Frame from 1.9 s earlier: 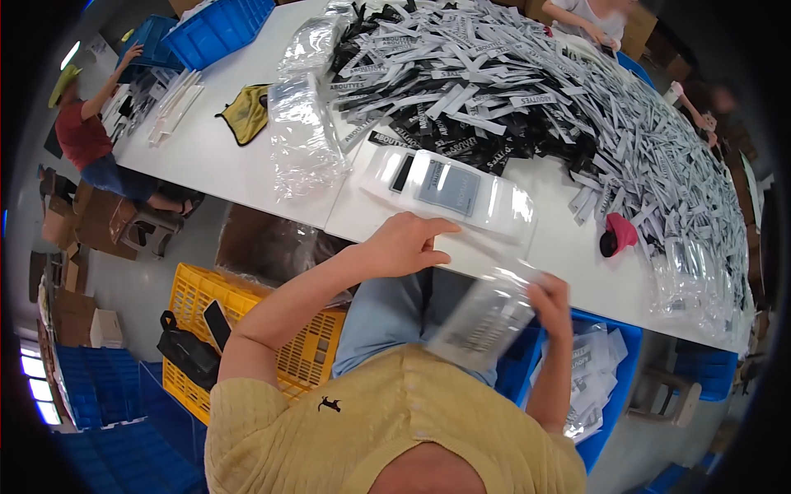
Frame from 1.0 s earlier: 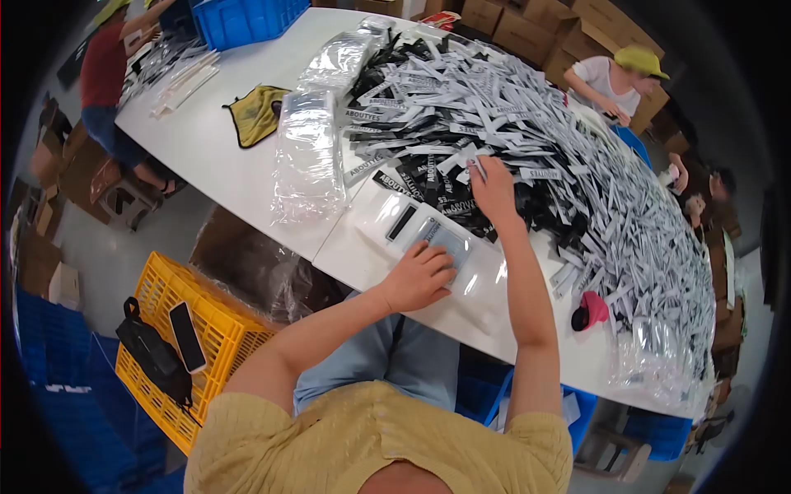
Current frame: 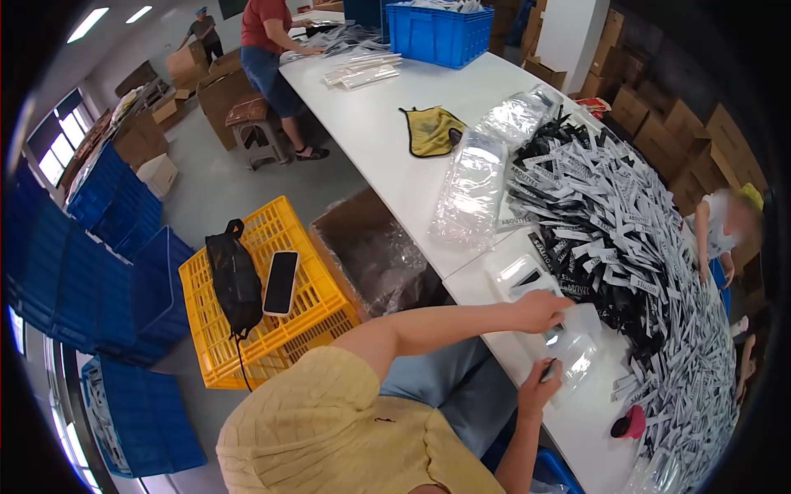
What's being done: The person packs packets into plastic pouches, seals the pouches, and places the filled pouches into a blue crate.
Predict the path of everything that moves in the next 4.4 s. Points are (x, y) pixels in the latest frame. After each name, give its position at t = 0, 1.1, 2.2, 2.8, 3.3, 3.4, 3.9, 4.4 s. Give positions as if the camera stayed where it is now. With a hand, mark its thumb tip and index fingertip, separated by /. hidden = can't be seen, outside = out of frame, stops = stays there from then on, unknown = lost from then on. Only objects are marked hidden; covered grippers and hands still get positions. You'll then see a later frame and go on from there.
clear printed plastic pouch: (570, 340) (562, 305) (585, 262) (547, 274) (548, 284) (550, 290) (510, 340) (497, 355)
bunch of black and white packets: (549, 369) (563, 345) (563, 330) (548, 303) (534, 282) (538, 287) (489, 337) (473, 360)
left hand: (557, 321)/(572, 311) (547, 339)/(559, 332) (561, 311)/(595, 295) (535, 326)/(566, 296) (534, 341)/(567, 320) (533, 351)/(568, 329) (523, 342)/(536, 335) (509, 353)/(505, 350)
right hand: (543, 358)/(542, 366) (553, 345)/(561, 339) (557, 335)/(563, 329) (540, 329)/(532, 329) (540, 325)/(541, 319) (541, 330)/(541, 323) (524, 350)/(525, 338) (511, 362)/(509, 351)

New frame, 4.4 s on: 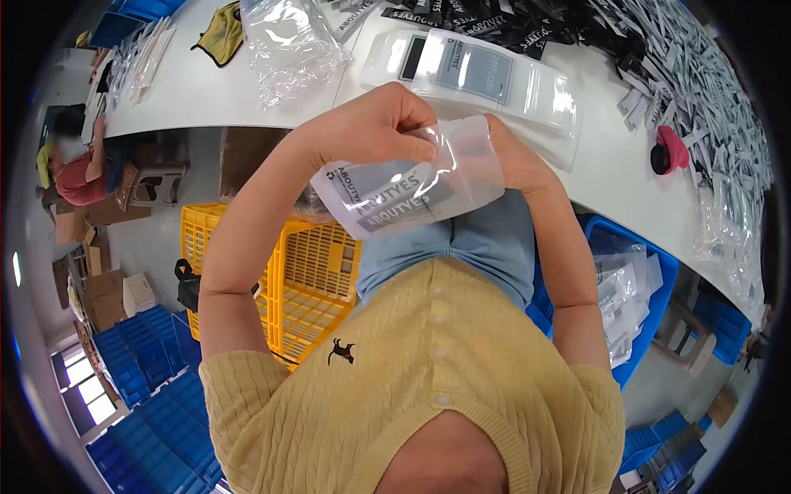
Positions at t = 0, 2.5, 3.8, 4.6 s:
right hand: (448, 165)/(438, 151) (665, 258)/(685, 259) unknown

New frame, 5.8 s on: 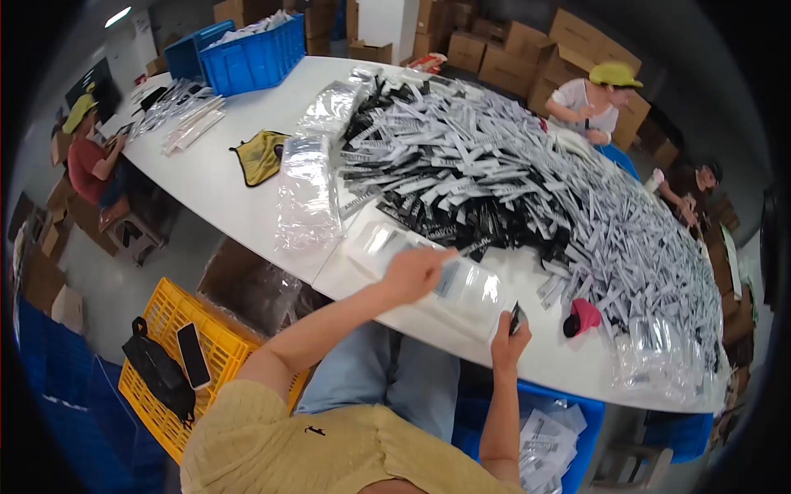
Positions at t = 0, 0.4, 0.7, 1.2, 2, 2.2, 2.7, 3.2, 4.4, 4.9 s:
clear printed plastic pouch: (450, 279) (426, 276) (445, 278) (452, 251) (435, 274) (417, 238) (427, 268) (399, 320) (509, 424) (544, 439)
bunch of black and white packets: (515, 319) (489, 297) (466, 308) (436, 311) (429, 289) (428, 284) (425, 268) (389, 320) (510, 428) hidden
left hand: (440, 268)/(451, 254) (436, 317)/(463, 305) (448, 312)/(453, 296) (427, 287)/(437, 280) (426, 302)/(453, 280) (416, 288)/(433, 254) (434, 340)/(466, 298) (421, 313)/(436, 303) (446, 310)/(442, 304) (443, 324)/(462, 309)
right hand: (506, 311)/(506, 321) (475, 302)/(470, 304) (453, 303)/(458, 307) (438, 315)/(440, 302) (434, 302)/(430, 296) (422, 308)/(419, 302) (440, 314)/(435, 305) (431, 326)/(424, 321) (547, 425)/(547, 423) (514, 433)/(545, 425)

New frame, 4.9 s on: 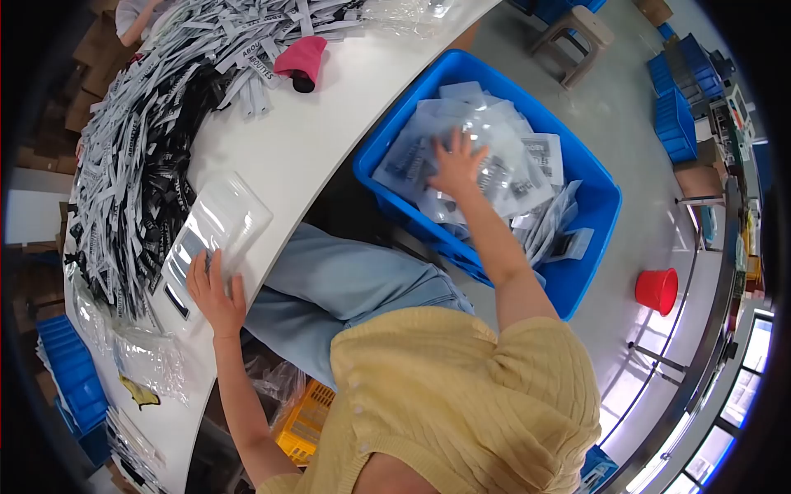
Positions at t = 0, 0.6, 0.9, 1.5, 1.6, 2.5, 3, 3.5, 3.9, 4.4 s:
bunch of black and white packets: hidden hidden hidden hidden hidden (154, 180) (163, 153) (120, 216) (186, 156) (227, 209)
left hand: (233, 275)/(216, 253) (233, 273)/(217, 252) (232, 275)/(216, 254) (231, 276)/(216, 254) (232, 276)/(216, 253) (219, 287)/(197, 271) (216, 288)/(197, 272) (219, 290)/(198, 277) (222, 283)/(202, 273) (185, 295)/(158, 274)
right hand: (431, 177)/(436, 135) (510, 213)/(535, 178) (490, 247)/(514, 206) (413, 203)/(422, 166) (426, 182)/(435, 148) (151, 179)/(150, 177) (160, 166)/(170, 160) (124, 224)/(120, 211) (174, 165)/(186, 170) (202, 204)/(216, 211)

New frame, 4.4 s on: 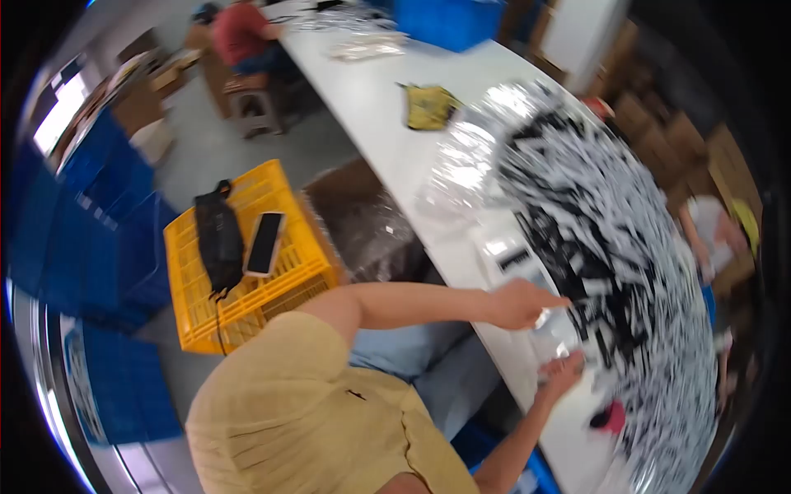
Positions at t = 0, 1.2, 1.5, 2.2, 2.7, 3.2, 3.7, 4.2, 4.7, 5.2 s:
clear printed plastic pouch: (551, 321) (541, 309) (560, 265) (541, 275) (535, 279) (489, 302) (481, 331) (507, 472) hidden hidden
bunch of black and white packets: (562, 368) (529, 330) (568, 333) (554, 291) (551, 284) (502, 313) (504, 346) (516, 475) hidden hidden
left hand: (536, 314)/(566, 302) (533, 314)/(544, 304) (547, 294)/(583, 295) (534, 319)/(574, 304) (535, 329)/(585, 303) (538, 309)/(537, 305) (539, 325)/(535, 319) (526, 324)/(523, 314) (531, 339)/(546, 335) (531, 332)/(545, 328)
right hand: (577, 351)/(565, 356) (522, 333)/(533, 330) (551, 324)/(563, 325) (547, 317)/(544, 314) (541, 327)/(539, 321) (544, 336)/(537, 331) (539, 345)/(540, 341) (555, 469)/(560, 467) (595, 345)/(602, 336) (607, 358)/(613, 354)

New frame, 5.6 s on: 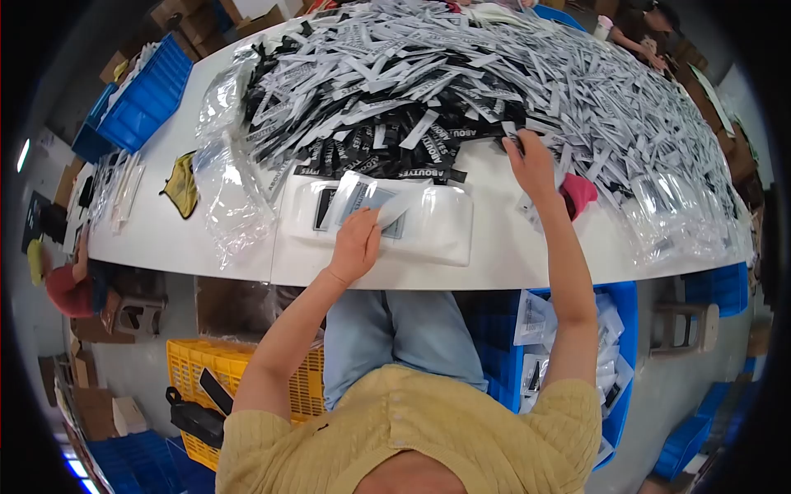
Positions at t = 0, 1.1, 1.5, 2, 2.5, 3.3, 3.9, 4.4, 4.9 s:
clear printed plastic pouch: (393, 210) (330, 226) (362, 228) (255, 201) (257, 224) (267, 305) (313, 319) (526, 338) hidden
bunch of black and white packets: (514, 136) (409, 224) (389, 243) (390, 214) (342, 196) (315, 274) (358, 297) (528, 339) hidden
left hand: (377, 226)/(383, 212) (384, 234)/(392, 227) (375, 223)/(376, 204) (353, 210)/(362, 169) (390, 242)/(389, 201) (336, 237)/(331, 236) (361, 249)/(355, 250) (378, 252)/(371, 251) (403, 253)/(409, 227)
right hand: (507, 143)/(516, 140) (393, 240)/(400, 224) (382, 247)/(392, 237) (378, 226)/(385, 209) (378, 219)/(377, 216) (377, 242)/(373, 246) (383, 261)/(388, 257) (569, 306)/(569, 308) (532, 206)/(542, 196)

